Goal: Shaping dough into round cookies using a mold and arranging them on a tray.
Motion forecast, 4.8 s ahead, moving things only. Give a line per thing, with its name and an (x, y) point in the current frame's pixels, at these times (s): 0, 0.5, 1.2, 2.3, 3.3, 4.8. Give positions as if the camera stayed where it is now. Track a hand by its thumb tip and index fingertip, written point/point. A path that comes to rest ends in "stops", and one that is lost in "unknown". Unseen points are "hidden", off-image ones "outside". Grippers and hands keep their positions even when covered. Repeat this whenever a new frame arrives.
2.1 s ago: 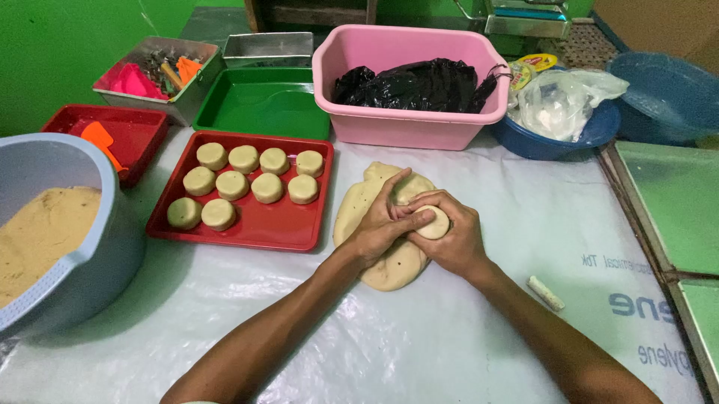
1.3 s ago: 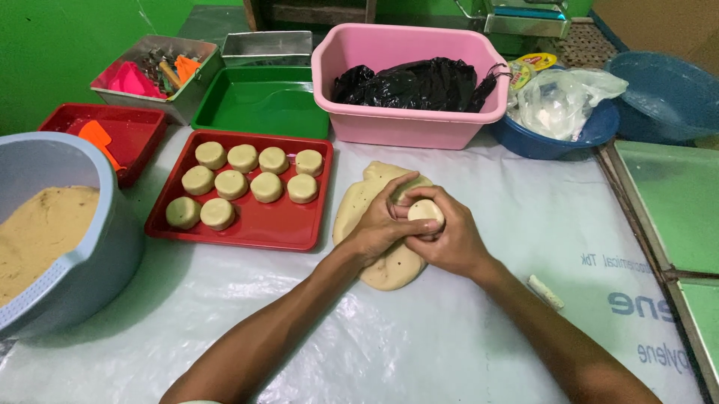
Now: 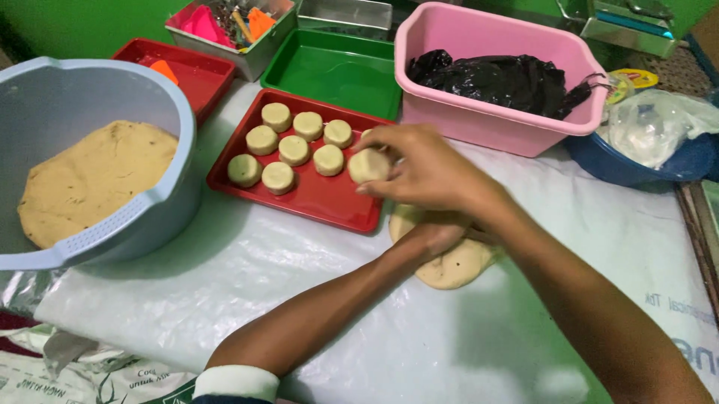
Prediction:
round dough cookie: (368, 167) (298, 189) stops
left hand: (476, 209)/(483, 220) (479, 204)/(474, 185) (473, 205)/(477, 192) (496, 214)/(500, 208) (504, 241)/(512, 158) (507, 234)/(499, 199)
right hand: (369, 190)/(360, 152) (298, 208)/(288, 181) (427, 173)/(416, 154) (487, 195)/(499, 183) (506, 210)/(503, 185) (505, 221)/(505, 201)

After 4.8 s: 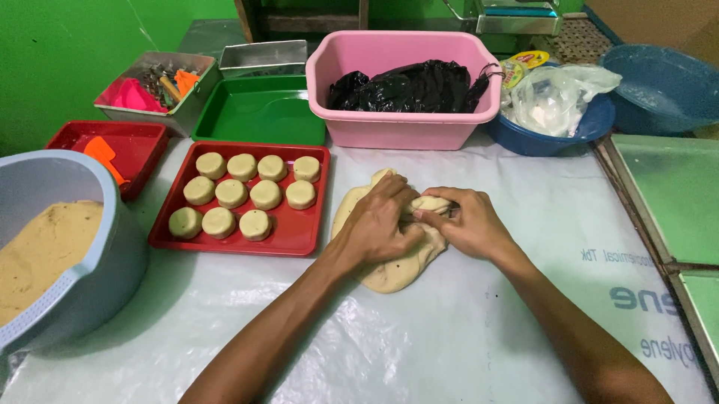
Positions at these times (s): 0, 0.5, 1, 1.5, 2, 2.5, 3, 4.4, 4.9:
palm-sized piece of dough: (431, 205) (434, 212) (451, 203) (451, 206) (448, 213) (456, 209) (457, 213) (458, 206) (475, 202)
left hand: (424, 232)/(417, 200) (439, 262)/(420, 198) (435, 242)/(425, 208) (442, 252)/(423, 213) (438, 245)/(429, 207) (434, 237)/(425, 216) (436, 229)/(428, 212) (440, 228)/(433, 223) (447, 230)/(432, 223)
right hand: (423, 220)/(423, 201) (438, 217)/(422, 207) (451, 211)/(438, 196) (435, 222)/(437, 203) (450, 225)/(435, 214) (457, 222)/(440, 206) (454, 229)/(444, 210) (437, 198)/(452, 213) (475, 166)/(467, 183)

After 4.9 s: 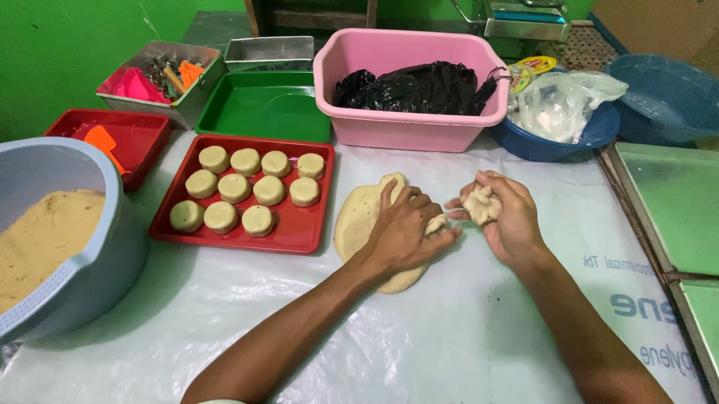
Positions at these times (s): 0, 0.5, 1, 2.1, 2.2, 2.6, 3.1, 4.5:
palm-sized piece of dough: (482, 204) (472, 200) (442, 207) (438, 207) (441, 209) (444, 208) (448, 206) (484, 195)
left hand: (453, 232)/(437, 224) (448, 219)/(441, 220) (449, 213)/(413, 212) (426, 194)/(420, 236) (432, 196)/(424, 232) (431, 197)/(421, 229) (429, 195)/(417, 228) (423, 207)/(418, 219)
right hand: (483, 168)/(475, 186) (477, 194)/(472, 176) (438, 223)/(441, 185) (423, 226)/(429, 193) (429, 217)/(435, 188) (428, 213)/(424, 194) (433, 207)/(428, 192) (461, 192)/(463, 170)

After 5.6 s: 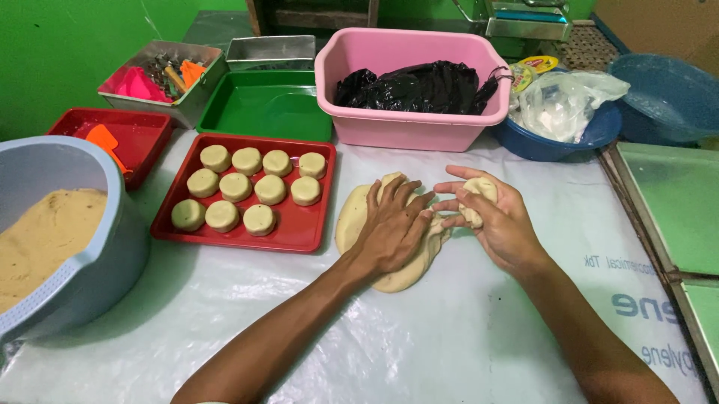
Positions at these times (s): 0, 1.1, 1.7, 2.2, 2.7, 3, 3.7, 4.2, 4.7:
palm-sized piece of dough: (476, 200) (492, 202) (439, 208) (415, 221) (405, 206) (406, 208) (415, 207) (406, 189) (414, 205)
left hand: (428, 214)/(430, 199) (432, 209)/(428, 177) (419, 184)/(423, 165) (438, 203)/(440, 223) (427, 206)/(414, 227) (425, 201)/(412, 224) (435, 203)/(436, 218) (418, 197)/(405, 170) (428, 195)/(405, 186)
right hand: (458, 191)/(450, 167) (463, 184)/(469, 222) (444, 206)/(422, 183) (422, 223)/(433, 166) (446, 201)/(439, 178) (450, 200)/(440, 183) (437, 205)/(430, 188) (419, 219)/(442, 186) (430, 215)/(429, 197)

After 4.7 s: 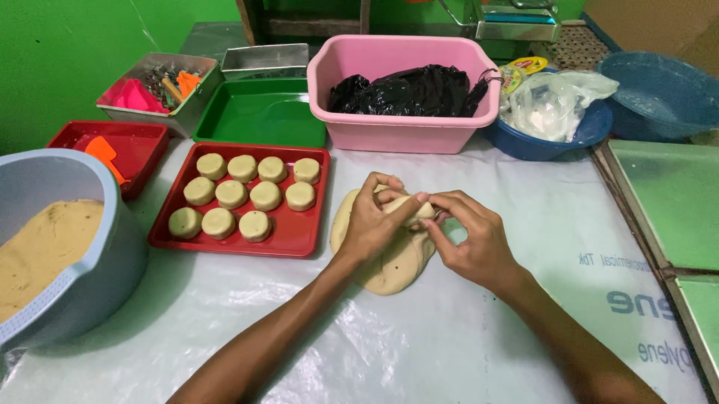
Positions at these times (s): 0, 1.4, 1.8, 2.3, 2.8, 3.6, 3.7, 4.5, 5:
palm-sized piece of dough: (409, 208) (414, 220) (404, 223) (397, 223) (392, 226) (394, 218) (394, 219) (396, 207) (392, 209)
small scrap of dough: hidden (436, 206) (454, 194) (430, 214) (428, 229) (431, 231) stops
left hand: (422, 198)/(400, 189) (425, 201)/(423, 226) (414, 208)/(421, 219) (410, 202)/(410, 222) (406, 208)/(402, 219) (414, 190)/(400, 225) (417, 194)/(398, 228) (420, 203)/(431, 205) (406, 189)/(427, 202)
right hand: (425, 218)/(423, 199) (434, 210)/(427, 199) (452, 196)/(447, 184) (431, 217)/(431, 192) (431, 242)/(428, 222) stops

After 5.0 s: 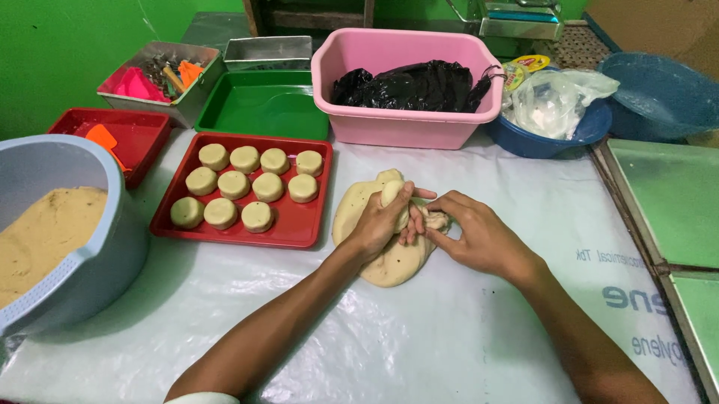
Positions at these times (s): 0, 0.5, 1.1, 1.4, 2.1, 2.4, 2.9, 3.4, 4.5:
palm-sized piece of dough: (394, 202) (395, 210) (395, 206) (398, 210) (397, 206) (397, 213) (410, 197) (457, 221) (472, 222)
left hand: (408, 182)/(429, 195) (383, 167)/(414, 222) (387, 170)/(391, 222) (408, 188)/(390, 225) (419, 202)/(428, 194) (410, 188)/(398, 222) (406, 179)/(420, 169) (443, 207)/(437, 174) (425, 206)/(424, 198)
right hand: (430, 233)/(428, 214) (438, 227)/(435, 209) (426, 232)/(422, 193) (423, 229)/(419, 197) (426, 229)/(420, 192) (435, 211)/(429, 181) (418, 232)/(433, 169) (441, 206)/(426, 192) (441, 200)/(460, 236)

